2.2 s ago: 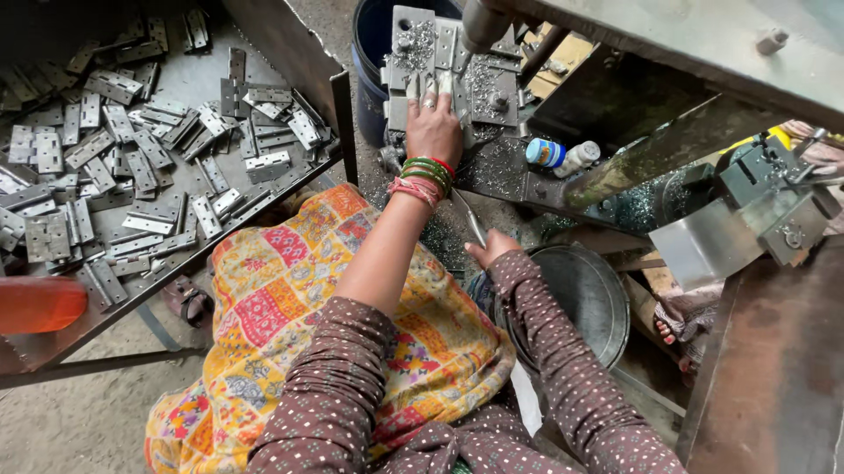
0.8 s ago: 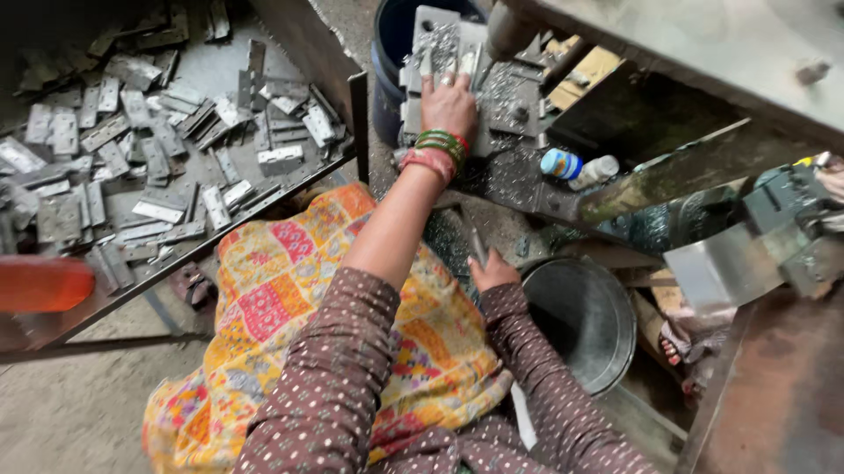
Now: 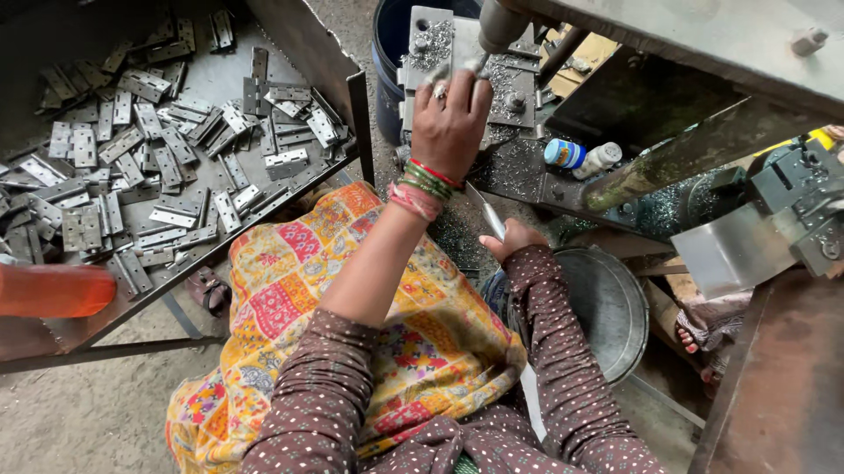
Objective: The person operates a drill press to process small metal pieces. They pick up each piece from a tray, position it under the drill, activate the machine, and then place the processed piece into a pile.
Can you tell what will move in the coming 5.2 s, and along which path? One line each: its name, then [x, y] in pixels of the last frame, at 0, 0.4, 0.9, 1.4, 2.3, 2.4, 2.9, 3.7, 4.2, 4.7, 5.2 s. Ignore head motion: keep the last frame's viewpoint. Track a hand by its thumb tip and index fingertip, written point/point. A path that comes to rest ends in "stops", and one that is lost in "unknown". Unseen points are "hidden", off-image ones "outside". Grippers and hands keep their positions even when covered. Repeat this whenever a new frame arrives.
drill press lever handle: [493, 220] [494, 220] [495, 223] [491, 229] [494, 228] [496, 223] [507, 219] [487, 219] [482, 224] [477, 233] [469, 222]
steel hinge: [462, 82] [440, 108] [454, 89] [455, 89] [459, 72] [459, 62] [434, 61] stops
steel hinge: [286, 163] [286, 163] [286, 163] [286, 163] [286, 163] [286, 163] [286, 163] [274, 150] [271, 140] [398, 116] [429, 132]
left hand: [485, 98]/[478, 91] [468, 140]/[438, 131] [460, 120]/[459, 121] [463, 123]/[460, 119] [467, 107]/[464, 109] [467, 99]/[464, 105] [391, 114]/[388, 98] [285, 142]/[251, 133] [272, 153]/[265, 132] [405, 155]/[415, 130] [433, 169]/[430, 157]
right hand: [481, 239]/[509, 234] [481, 238]/[509, 236] [482, 241]/[509, 239] [478, 245]/[503, 244] [482, 245]/[506, 240] [485, 241]/[509, 237] [493, 236]/[514, 240] [472, 235]/[491, 240] [468, 239]/[485, 236] [465, 245]/[488, 242] [456, 239]/[485, 236]

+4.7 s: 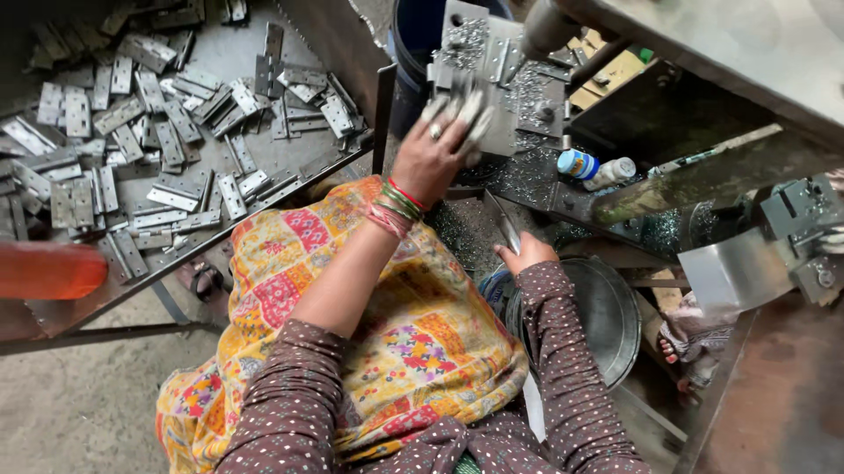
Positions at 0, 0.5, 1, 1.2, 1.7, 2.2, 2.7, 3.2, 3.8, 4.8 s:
drill press lever handle: [510, 237] [505, 225] [497, 231] [490, 240] [490, 240] [487, 240] [501, 222] stops
steel hinge: [464, 103] [484, 124] [483, 88] [484, 85] [484, 72] [485, 56] [507, 145] [477, 89] [478, 84] [478, 81]
left hand: [463, 147]/[481, 120] [483, 165]/[479, 152] [487, 119]/[482, 116] [487, 120]/[481, 123] [486, 111]/[482, 112] [486, 87]/[483, 91] [488, 153]/[495, 130] [468, 114]/[467, 95] [484, 119]/[479, 117] [479, 124]/[475, 124]
right hand: [498, 249]/[520, 247] [492, 243]/[521, 241] [485, 245]/[507, 248] [475, 251]/[497, 247] [474, 250]/[493, 249] [476, 252]/[495, 249] [485, 235]/[513, 234] [484, 234]/[510, 237] [479, 241]/[499, 243] [480, 239]/[503, 242]

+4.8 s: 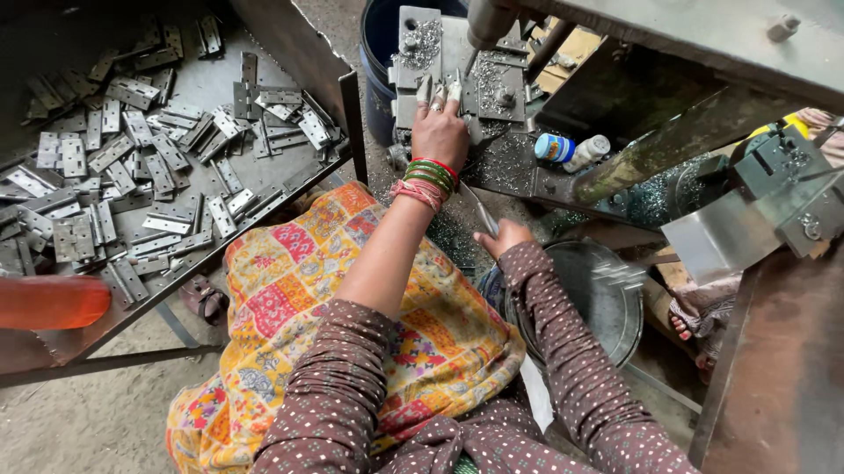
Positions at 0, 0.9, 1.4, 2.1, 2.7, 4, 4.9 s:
drill press lever handle: [487, 220] [484, 220] [488, 229] [487, 202] [476, 207] [459, 227] [453, 235]
steel hinge: [450, 87] [449, 67] [450, 63] [418, 54] stops
steel hinge: [222, 216] [222, 216] [204, 203] [181, 186] [254, 137] [412, 95] [410, 90]
left hand: [456, 127]/[453, 128] [457, 110]/[454, 112] [446, 111]/[446, 105] [209, 182]/[204, 176] [285, 137]/[271, 119] [431, 121]/[429, 123] [423, 114]/[423, 116]
right hand: [473, 237]/[497, 238] [474, 238]/[499, 235] [473, 243]/[500, 243] [475, 219]/[496, 228] [466, 225]/[485, 230] [446, 242]/[469, 239] [443, 247]/[463, 245]

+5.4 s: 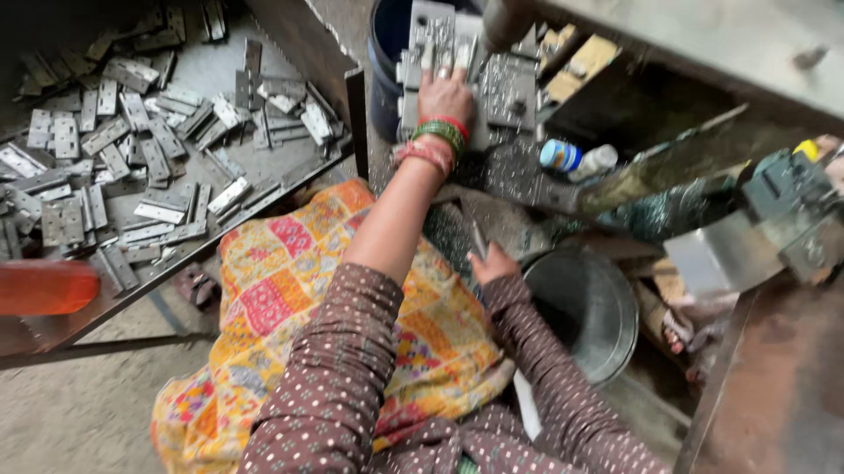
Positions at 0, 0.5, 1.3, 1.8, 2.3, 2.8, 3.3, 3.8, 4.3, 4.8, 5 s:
drill press lever handle: [476, 238] [489, 225] [486, 221] [481, 233] [479, 236] [479, 238] [481, 239] [493, 214] [486, 214] [484, 220] [482, 225]
steel hinge: [460, 58] [482, 148] [459, 109] [454, 90] [454, 87] [454, 75] [455, 64] [442, 54] stops
steel hinge: hidden hidden hidden hidden hidden hidden hidden hidden [191, 187] [207, 173] [281, 118]
left hand: [468, 91]/[465, 98] [470, 155]/[472, 140] [469, 138]/[468, 127] [461, 123]/[460, 123] [466, 116]/[461, 115] [463, 108]/[460, 99] [465, 94]/[461, 92] [172, 214]/[177, 208] [197, 198]/[194, 177] [206, 184]/[191, 168] [286, 142]/[275, 119]
right hand: [468, 257]/[487, 253] [475, 241]/[502, 240] [474, 238]/[502, 238] [467, 250]/[492, 247] [466, 249]/[490, 245] [463, 248]/[488, 246] [466, 249]/[490, 247] [480, 231]/[501, 240] [473, 231]/[492, 241] [471, 237]/[491, 243] [469, 242]/[490, 243]

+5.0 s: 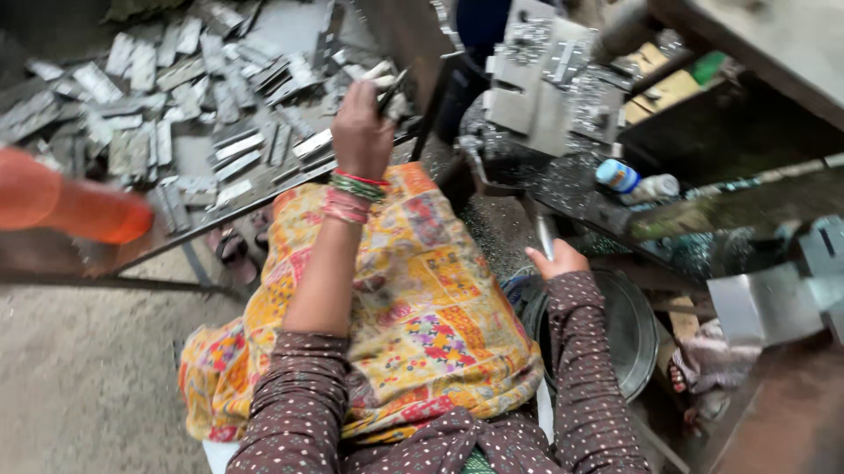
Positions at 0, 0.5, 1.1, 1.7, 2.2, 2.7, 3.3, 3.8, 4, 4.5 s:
drill press lever handle: [545, 236] [533, 238] [520, 244] [531, 236] [533, 235] [534, 229] [536, 229] [524, 243] [530, 230] [531, 229]
steel hinge: [385, 90] [531, 133] [533, 94] [538, 80] [541, 69] [544, 103] [526, 117] [532, 79] stops
left hand: [383, 115]/[379, 90] [534, 170]/[533, 153] [538, 131]/[534, 131] [544, 113]/[539, 118] [545, 112]/[529, 124] [566, 131]/[562, 126] [534, 153]/[534, 128] [540, 120]/[535, 117] [543, 115]/[537, 107] [539, 115]/[538, 119]
right hand: [529, 250]/[548, 255] [518, 253]/[543, 255] [507, 258]/[529, 256] [517, 251]/[541, 255] [516, 250]/[539, 255] [519, 245]/[542, 249] [518, 246]/[543, 253] [508, 252]/[524, 254] [514, 248]/[539, 251] [516, 247]/[539, 254]

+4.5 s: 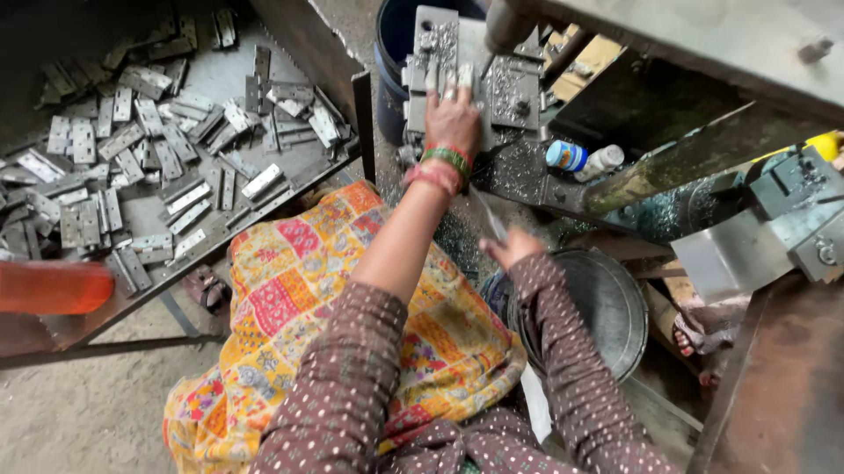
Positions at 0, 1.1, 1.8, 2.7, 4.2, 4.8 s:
drill press lever handle: [492, 224] [497, 226] [512, 210] [505, 214] [477, 242] [477, 242]
steel hinge: [462, 78] [470, 63] [458, 50] stops
steel hinge: hidden hidden hidden [227, 156] [452, 92] [452, 82]
left hand: [468, 113]/[470, 116] [474, 95]/[468, 97] [219, 171]/[219, 161] [231, 161]/[219, 146] [456, 130]/[456, 129] [456, 118]/[456, 125]
right hand: [479, 244]/[506, 246] [479, 246]/[507, 244] [500, 231]/[523, 239] [493, 231]/[513, 243] [464, 253]/[483, 254] [465, 255]/[487, 256]

